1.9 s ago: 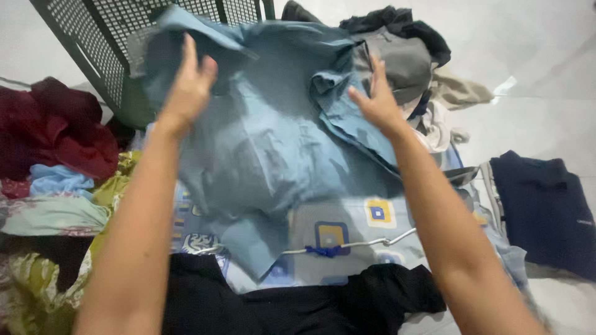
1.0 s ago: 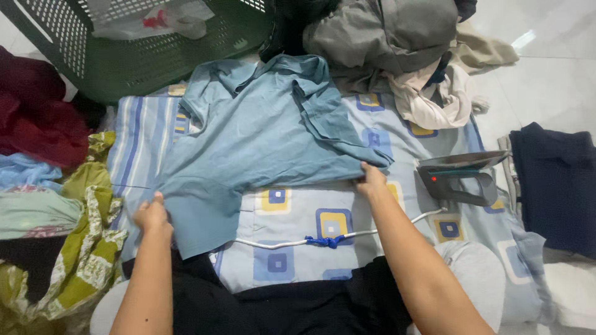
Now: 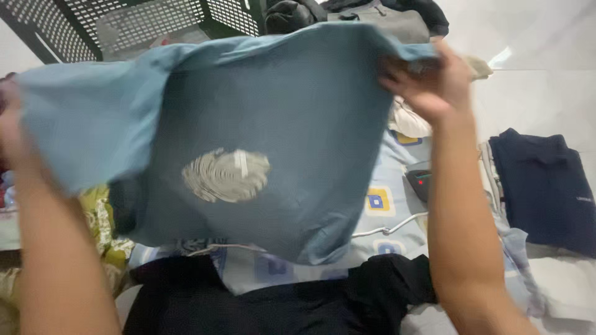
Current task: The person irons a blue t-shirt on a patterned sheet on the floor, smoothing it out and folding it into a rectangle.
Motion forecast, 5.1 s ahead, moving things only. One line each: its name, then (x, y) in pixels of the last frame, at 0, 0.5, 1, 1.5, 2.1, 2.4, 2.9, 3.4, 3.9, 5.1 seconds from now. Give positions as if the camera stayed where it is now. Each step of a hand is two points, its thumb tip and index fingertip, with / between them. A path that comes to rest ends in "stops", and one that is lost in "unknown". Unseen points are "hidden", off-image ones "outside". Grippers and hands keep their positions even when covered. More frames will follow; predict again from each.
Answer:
light blue t-shirt: (242, 135) (236, 76) (250, 151) (250, 153) (248, 157) (257, 164) (253, 166) (260, 166) (251, 167) (251, 167)
clothes iron with white cord: (421, 184) (421, 184) (421, 184) (421, 184) (421, 184) (421, 184) (421, 184) (421, 184) (421, 184) (352, 192)
left hand: (88, 116)/(104, 115) (57, 128)/(73, 128) (202, 217)/(188, 205) (206, 225)/(214, 197) (198, 241)/(216, 206) (214, 254)/(224, 223) (283, 229)/(292, 204) (272, 237)/(290, 216) (274, 236)/(284, 216) (226, 241)/(229, 210)
right hand: (428, 46)/(405, 50) (432, 68)/(433, 55) (371, 192)/(382, 187) (386, 187)/(383, 189) (376, 197)/(373, 200) (389, 201)/(388, 200) (322, 224)/(311, 203) (375, 209)/(358, 188) (428, 209)/(450, 211) (362, 194)/(358, 183)

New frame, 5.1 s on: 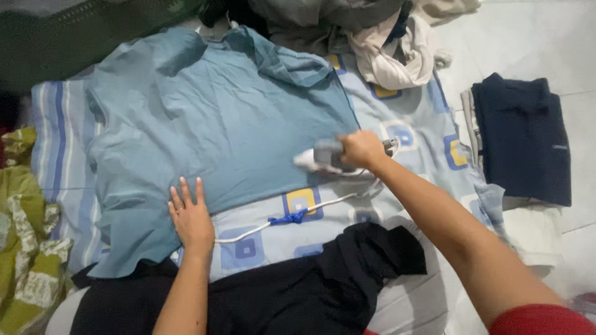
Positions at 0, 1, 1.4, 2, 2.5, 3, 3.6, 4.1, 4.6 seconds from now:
light blue t-shirt: (214, 130) (214, 130) (214, 130) (222, 129) (222, 129) (228, 132) (215, 129) (214, 131) (218, 128)
clothes iron with white cord: (337, 158) (283, 172) (250, 177) (222, 194) (220, 196) (218, 199) (198, 200) (171, 185) (151, 165)
left hand: (197, 210)/(197, 177) (204, 218)/(188, 189) (149, 192)/(142, 193) (131, 195)/(125, 193) (125, 190)/(119, 201) (118, 164)/(102, 171) (120, 212)/(120, 209) (130, 206)/(120, 212) (132, 212)/(119, 212)
right hand: (345, 155)/(341, 143) (291, 167)/(285, 160) (261, 172)/(258, 166) (233, 187)/(225, 175) (229, 189)/(225, 179) (234, 193)/(230, 186) (215, 193)/(205, 184) (178, 172)/(179, 163) (157, 151)/(162, 140)

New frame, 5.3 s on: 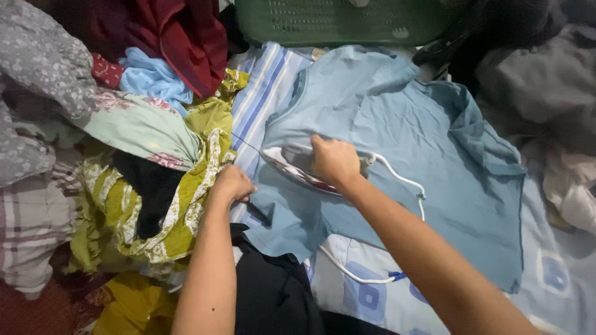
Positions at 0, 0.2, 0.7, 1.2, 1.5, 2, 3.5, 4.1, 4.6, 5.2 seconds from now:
clothes iron with white cord: (307, 167) (329, 151) (331, 168) (333, 160) (324, 152) (299, 149) (408, 167) (435, 185) (449, 212) (492, 254)
left hand: (255, 190)/(248, 190) (252, 194)/(245, 193) (280, 126)/(269, 127) (263, 143)/(257, 150) (270, 159)/(257, 161) (258, 188)/(252, 189) (244, 184)/(235, 171) (323, 160)/(313, 136) (321, 161)/(310, 140) (324, 173)/(316, 151)
right hand: (316, 153)/(318, 146) (339, 133)/(343, 130) (344, 165)/(346, 158) (333, 165)/(333, 150) (325, 147)/(329, 135) (309, 148)/(305, 136) (413, 155)/(415, 150) (435, 187)/(434, 183) (423, 222)/(426, 205) (467, 249)/(465, 233)

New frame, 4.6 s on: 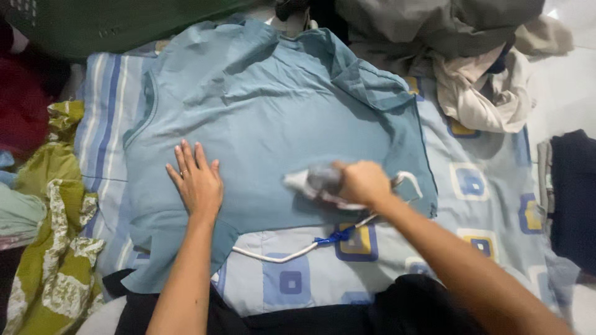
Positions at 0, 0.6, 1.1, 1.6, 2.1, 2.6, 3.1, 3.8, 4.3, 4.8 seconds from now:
light blue t-shirt: (270, 140) (270, 140) (270, 140) (270, 140) (270, 140) (270, 140) (270, 140) (270, 140) (278, 127) (263, 166)
clothes iron with white cord: (328, 187) (380, 211) (428, 138) (404, 165) (410, 174) (481, 209) (504, 187) (506, 198) stops
left hand: (216, 162)/(196, 143) (225, 173)/(207, 153) (297, 170)/(283, 147) (298, 169)/(282, 147) (296, 174)/(280, 152) (338, 224)/(334, 191) (361, 251)/(372, 217) (241, 210)/(242, 178) (131, 225)/(141, 197) (81, 226)/(90, 202)
right hand: (336, 190)/(336, 170) (383, 202)/(379, 186) (434, 128)/(438, 124) (406, 164)/(412, 156) (409, 173)/(408, 160) (471, 198)/(485, 196) (499, 183)/(502, 185) (407, 196)/(436, 188) (405, 195)/(402, 191) (403, 221)/(394, 210)

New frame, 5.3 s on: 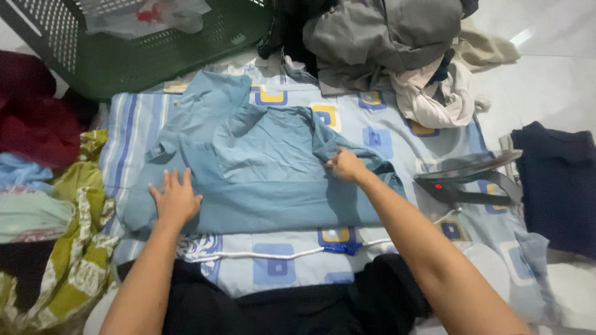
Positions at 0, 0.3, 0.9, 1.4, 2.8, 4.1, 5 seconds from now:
light blue t-shirt: (261, 167) (257, 169) (266, 168) (266, 166) (248, 164) (256, 170) (256, 167)
clothes iron with white cord: (468, 182) (468, 182) (468, 182) (468, 182) (468, 182) (468, 182) (403, 162)
left hand: (200, 198)/(184, 168) (151, 202)/(121, 184) (131, 216)/(131, 210) (139, 209)/(134, 211) (291, 220)/(304, 195) (372, 228)/(382, 218) (311, 220)/(291, 186)
right hand: (329, 166)/(330, 162) (354, 111)/(355, 85) (264, 217)/(259, 192) (266, 218)/(260, 194) (386, 210)/(394, 207) (386, 213)/(385, 193) (419, 155)/(421, 147)

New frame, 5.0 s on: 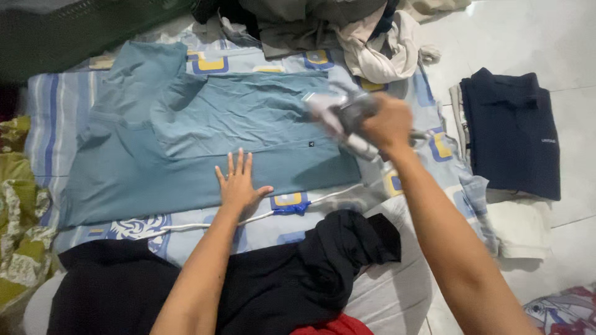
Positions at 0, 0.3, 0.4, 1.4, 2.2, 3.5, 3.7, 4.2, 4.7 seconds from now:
clothes iron with white cord: (352, 121) (308, 174) (309, 174) (315, 155) (251, 161) (148, 200) (128, 201) (154, 196) (234, 178)
left hand: (270, 189)/(248, 156) (237, 181)/(227, 160) (237, 182)/(225, 162) (206, 188)/(186, 165) (182, 189)/(154, 163) (97, 215)/(90, 215) (96, 216)/(88, 216) (93, 218)/(86, 216) (175, 185)/(154, 166)
right hand: (368, 113)/(370, 105) (305, 172)/(307, 157) (315, 177)/(313, 163) (313, 152)/(319, 140) (260, 152)/(257, 144) (160, 195)/(151, 183) (141, 191)/(132, 180) (160, 187)/(159, 177) (247, 167)/(242, 157)

